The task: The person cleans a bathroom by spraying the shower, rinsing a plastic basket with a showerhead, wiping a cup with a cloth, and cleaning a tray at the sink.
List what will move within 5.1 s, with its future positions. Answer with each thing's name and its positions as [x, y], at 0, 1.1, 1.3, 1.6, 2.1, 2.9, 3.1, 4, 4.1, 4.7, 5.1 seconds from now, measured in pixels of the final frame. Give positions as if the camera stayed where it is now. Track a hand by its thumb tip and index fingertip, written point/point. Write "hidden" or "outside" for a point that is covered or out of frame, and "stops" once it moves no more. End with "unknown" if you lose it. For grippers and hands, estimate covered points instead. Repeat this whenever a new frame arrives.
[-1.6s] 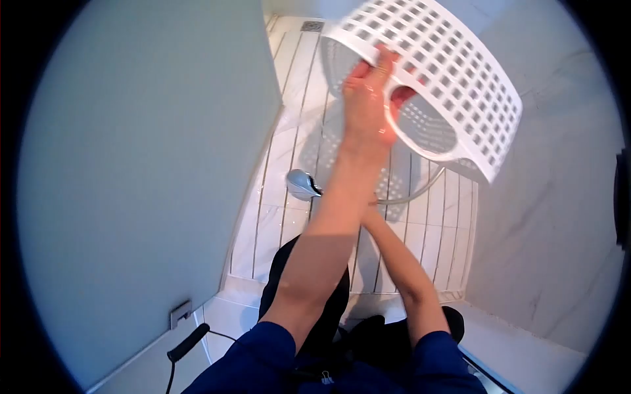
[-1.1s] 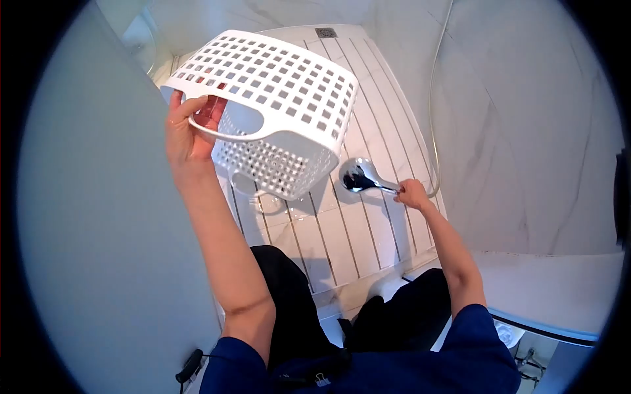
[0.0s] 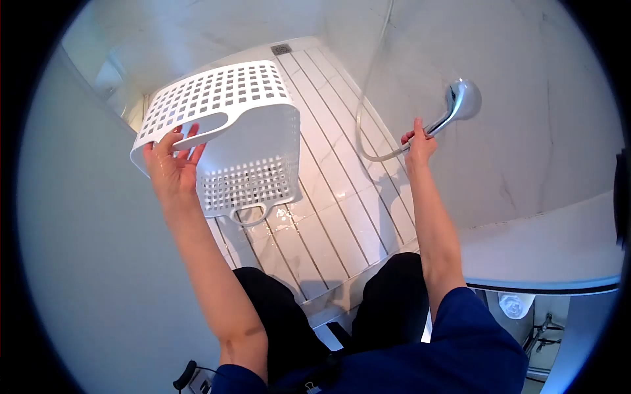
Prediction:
white perforated plastic basket: [225, 138] [437, 159] [434, 189] stops
chrome handheld showerhead: [454, 108] [347, 197] [345, 179] [384, 128] [446, 47] [257, 130] [270, 83] [280, 171] [318, 77] outside hidden
left hand: [180, 134]/[163, 125] [416, 127]/[413, 106] [445, 165]/[441, 145] [457, 166]/[432, 144] [364, 187]/[365, 180] [353, 180]/[355, 174] [329, 170]/[326, 156] [299, 264]/[293, 254] [318, 273]/[317, 265] [428, 199]/[428, 192] outside
right hand: [418, 117]/[415, 132] [325, 202]/[321, 211] [318, 201]/[318, 209] [344, 156]/[347, 158] [396, 80]/[403, 82] [289, 162]/[291, 157] [283, 130]/[288, 126] [299, 211]/[315, 209] [313, 130]/[335, 140] outside unknown

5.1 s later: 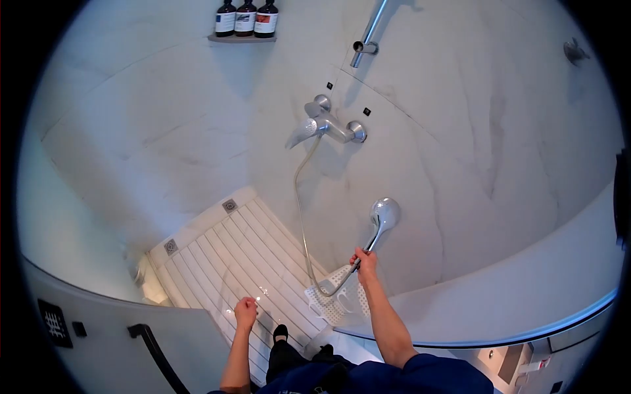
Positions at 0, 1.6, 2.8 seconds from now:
chrome handheld showerhead: [383, 221] [405, 145] outside
left hand: [253, 303]/[255, 302] [310, 169]/[296, 145] [251, 333]/[252, 333]
right hand: [356, 248]/[358, 252] [377, 191]/[384, 195] outside

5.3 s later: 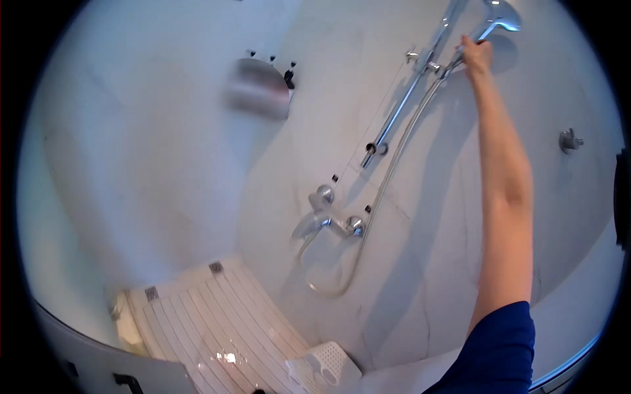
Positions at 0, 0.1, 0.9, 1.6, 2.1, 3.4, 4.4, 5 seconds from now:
chrome handheld showerhead: hidden [499, 31] [340, 194] [351, 219] [455, 77] hidden hidden hidden
chrome shower faucet lever: [309, 225] [309, 225] [309, 226] [309, 225] [309, 225] [300, 213] hidden hidden

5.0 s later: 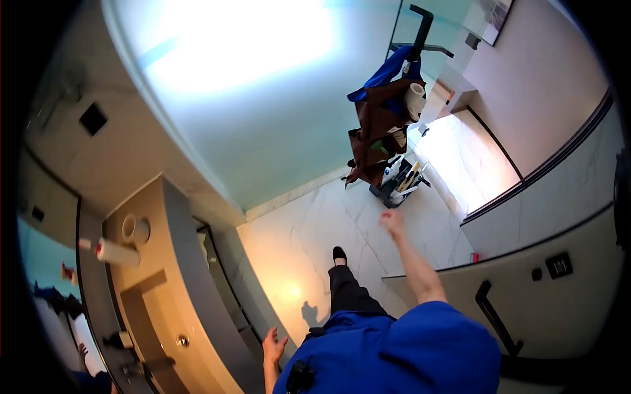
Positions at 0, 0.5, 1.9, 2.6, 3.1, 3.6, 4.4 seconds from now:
white cloth: hidden hidden [414, 101] [383, 124] [276, 131] [198, 152] [205, 172]
left hand: [288, 339]/[275, 328] [343, 180]/[341, 172] [402, 143]/[405, 136] [371, 114]/[376, 120] [218, 140]/[234, 141] [169, 156]/[186, 144] [183, 163]/[178, 168]
right hand: [379, 222]/[382, 217] [415, 111]/[428, 105] [426, 101]/[429, 98] [421, 119]/[409, 118] [318, 91]/[314, 96] [258, 149]/[257, 137] [232, 165]/[221, 153]

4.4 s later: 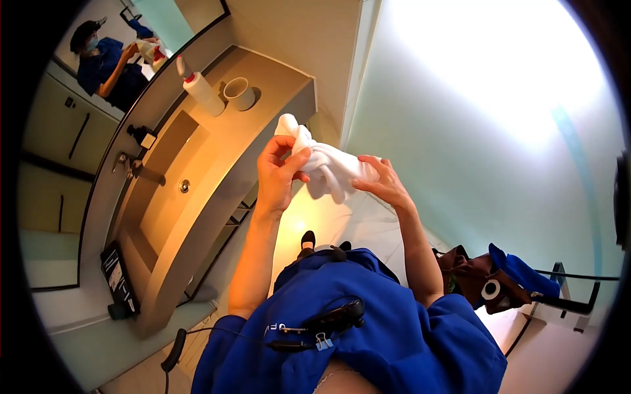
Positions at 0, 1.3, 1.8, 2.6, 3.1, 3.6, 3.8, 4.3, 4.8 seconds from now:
white cloth: [325, 165] [281, 164] [246, 170] [243, 172] [249, 174] [250, 174] [250, 174] [247, 164] [228, 152]
beige ceramic cup: [240, 94] [233, 106] [174, 165] [174, 166] [172, 166] [173, 167] [171, 165] [181, 167] [226, 156]
left hand: [309, 149]/[302, 143] [238, 106]/[217, 101] [180, 158]/[163, 161] [179, 163]/[156, 164] [177, 157]/[163, 161] [174, 164]/[163, 159] [167, 164]/[163, 158] [165, 168]/[180, 157] [222, 142]/[235, 139]
right hand: [355, 183]/[365, 152] [281, 143]/[283, 145] [237, 157]/[239, 157] [236, 162]/[240, 161] [245, 164]/[250, 163] [249, 166]/[255, 163] [249, 166]/[255, 163] [242, 165]/[248, 157] [230, 141]/[231, 128]

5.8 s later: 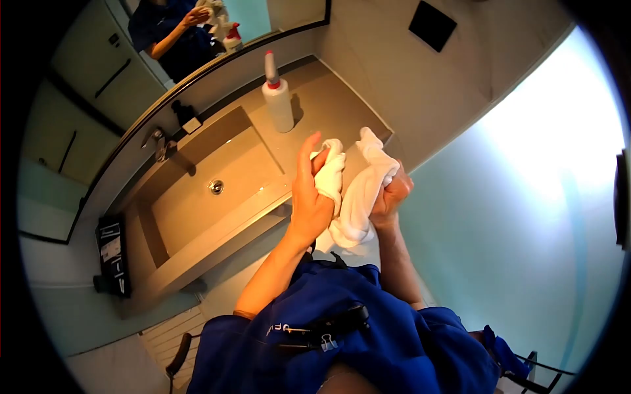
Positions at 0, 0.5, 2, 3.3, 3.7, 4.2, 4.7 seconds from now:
white cloth: [355, 192] [349, 197] [341, 209] [341, 262] [347, 192] [326, 267] [337, 241]
beige ceramic cup: hidden hidden [321, 189] [334, 239] [318, 204] [338, 221] [351, 202]
left hand: [337, 169]/[326, 143] [336, 188]/[339, 167] [302, 190]/[313, 170] [321, 215]/[341, 218] [304, 197]/[320, 189] [337, 221]/[337, 183] [348, 208]/[354, 184]
right hand: [371, 174]/[369, 171] [356, 189]/[356, 190] [346, 202]/[343, 171] [359, 257]/[342, 246] [346, 230]/[340, 209] [344, 244]/[333, 217] [362, 245]/[347, 206]

